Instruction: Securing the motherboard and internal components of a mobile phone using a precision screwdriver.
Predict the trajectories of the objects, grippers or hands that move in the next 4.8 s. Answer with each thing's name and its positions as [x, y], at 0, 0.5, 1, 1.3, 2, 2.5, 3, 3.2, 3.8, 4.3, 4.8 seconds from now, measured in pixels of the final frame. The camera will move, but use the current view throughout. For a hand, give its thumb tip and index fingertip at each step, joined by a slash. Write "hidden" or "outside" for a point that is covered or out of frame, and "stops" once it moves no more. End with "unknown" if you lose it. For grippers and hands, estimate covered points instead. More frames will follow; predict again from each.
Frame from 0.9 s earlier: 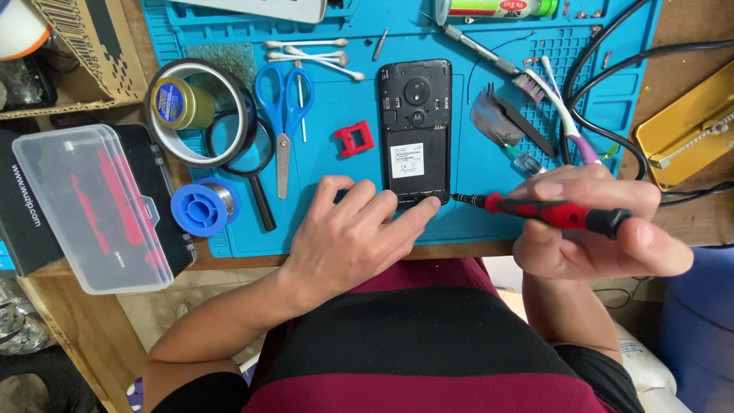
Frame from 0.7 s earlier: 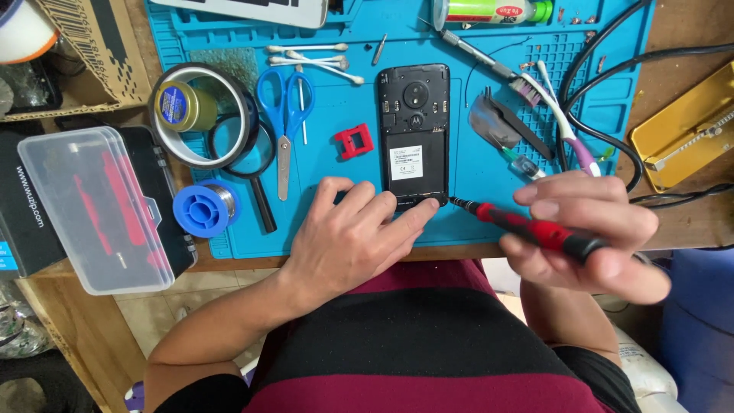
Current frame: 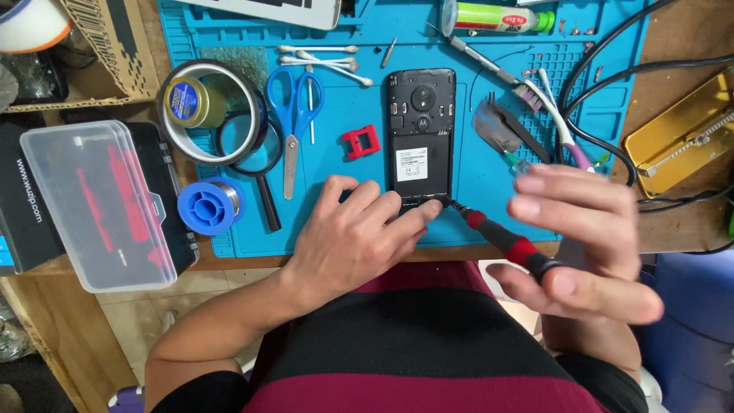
red and black precision screwdriver: [509, 242] [506, 242] [518, 250] [508, 249] [520, 233] [507, 239] [506, 252] [527, 246] [537, 233] [511, 247] [511, 241]
right hand: [491, 260]/[562, 283] [489, 242]/[499, 228] [493, 257]/[558, 282] [499, 256]/[548, 281] [492, 246]/[546, 244] [503, 247]/[500, 223] [518, 280]/[544, 270] [503, 259]/[599, 282] [519, 249]/[595, 249] [504, 268]/[550, 279] [501, 256]/[560, 272]

